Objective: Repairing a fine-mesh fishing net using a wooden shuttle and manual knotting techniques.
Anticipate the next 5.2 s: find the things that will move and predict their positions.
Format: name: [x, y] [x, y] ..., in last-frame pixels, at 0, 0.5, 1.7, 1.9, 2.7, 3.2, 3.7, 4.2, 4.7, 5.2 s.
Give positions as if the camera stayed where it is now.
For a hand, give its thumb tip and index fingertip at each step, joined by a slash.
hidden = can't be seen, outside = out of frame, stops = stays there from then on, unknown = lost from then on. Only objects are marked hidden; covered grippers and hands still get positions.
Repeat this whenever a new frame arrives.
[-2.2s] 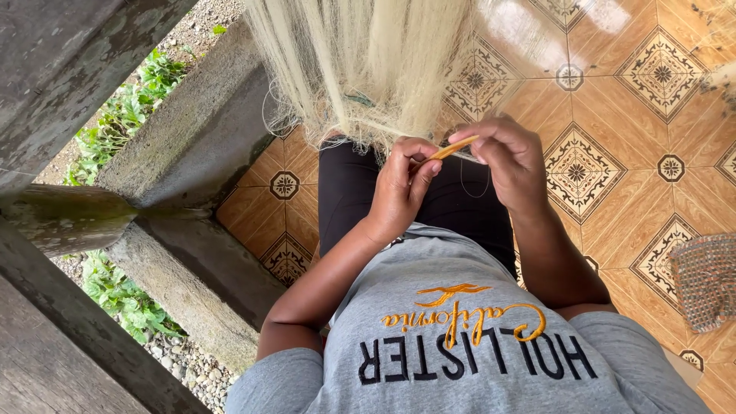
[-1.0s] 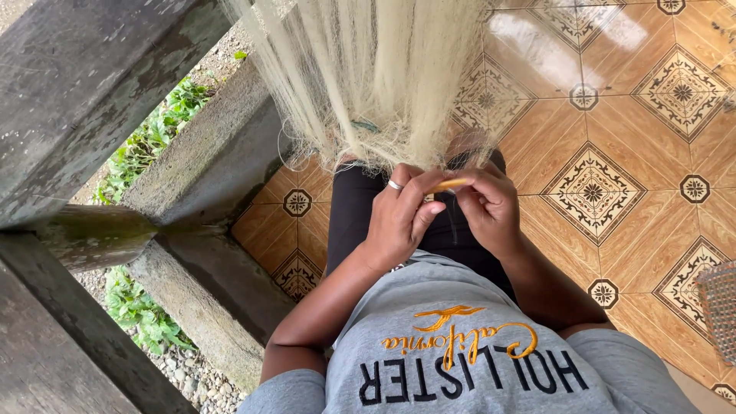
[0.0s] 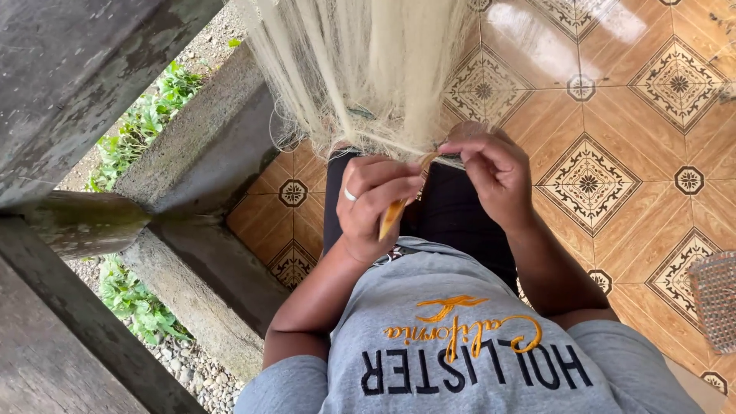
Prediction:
wooden netting shuttle: [407, 192] [411, 187] [422, 183] [422, 183] [440, 212] [444, 213] [459, 210] [460, 207] [422, 213] [416, 193]
left hand: [415, 193]/[424, 181] [429, 186]/[426, 161] [438, 182]/[445, 175] [439, 183]/[445, 176] [455, 200]/[466, 194] [456, 201]/[467, 192] [455, 194]/[465, 182] [454, 191]/[463, 177] [439, 200]/[449, 175] [408, 187]/[429, 172]
right hand: [466, 154]/[447, 150] [481, 145]/[464, 139] [478, 161]/[479, 151] [473, 163]/[476, 151] [462, 166]/[463, 157] [463, 173]/[458, 161] [462, 187]/[455, 166] [458, 178]/[455, 162] [469, 153]/[465, 148] [471, 148]/[467, 145]

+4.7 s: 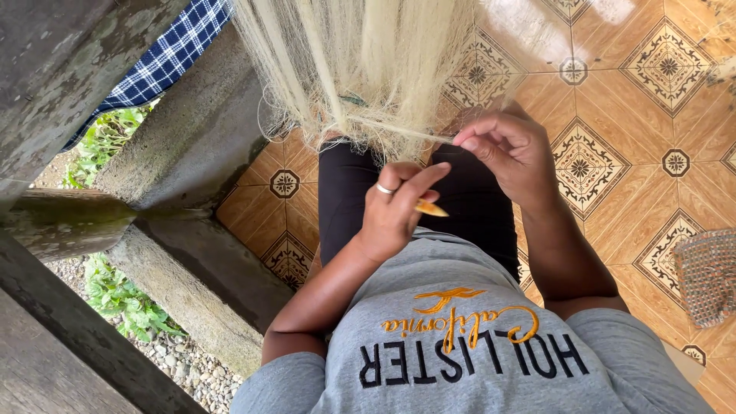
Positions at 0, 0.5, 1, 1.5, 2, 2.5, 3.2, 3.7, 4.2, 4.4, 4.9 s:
wooden netting shuttle: [419, 205] [412, 184] [424, 148] [416, 154] [373, 150] [361, 151] [403, 155] [414, 149] [412, 152] [410, 156] [440, 159]
cream fine-mesh fishing net: [359, 74] [364, 74] [363, 72] [363, 72] [363, 76] [368, 74] [368, 69] [376, 70] stops
left hand: [436, 191]/[445, 166] [404, 178]/[426, 163] [407, 158]/[427, 137] [406, 164]/[421, 149] [355, 139]/[350, 134] [344, 147]/[344, 146] [414, 146]/[428, 135] [413, 145]/[427, 140] [415, 150]/[431, 143] [422, 148]/[432, 143] [457, 165]/[465, 148]
right hand: [465, 143]/[460, 137] [467, 138]/[462, 135] [469, 144]/[462, 143] [470, 144]/[463, 145] [494, 125]/[487, 127] [497, 128]/[492, 132] [479, 137]/[472, 140] [466, 150]/[463, 147] [459, 154]/[458, 150] [457, 156]/[457, 151] [454, 160]/[447, 150]

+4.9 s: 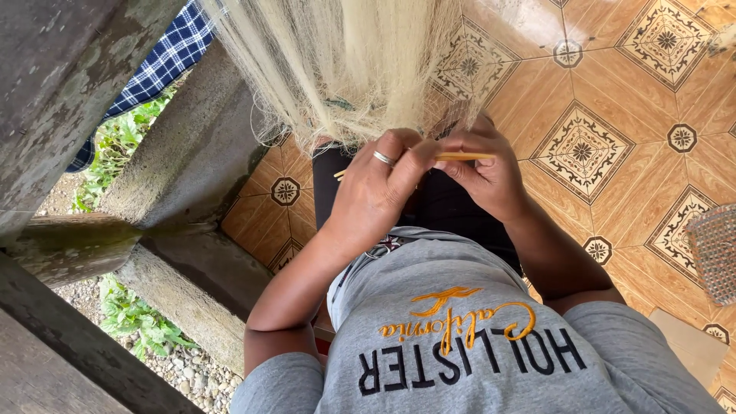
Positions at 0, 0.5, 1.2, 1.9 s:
wooden netting shuttle: [416, 160] [463, 182] [462, 247] [348, 162]
left hand: [433, 164]/[439, 147] [476, 198]/[478, 208] [462, 252]/[471, 249] [326, 168]/[312, 161]
right hand: [435, 159]/[427, 149] [427, 163]/[433, 155] [450, 148]/[444, 149] [453, 146]/[452, 148]

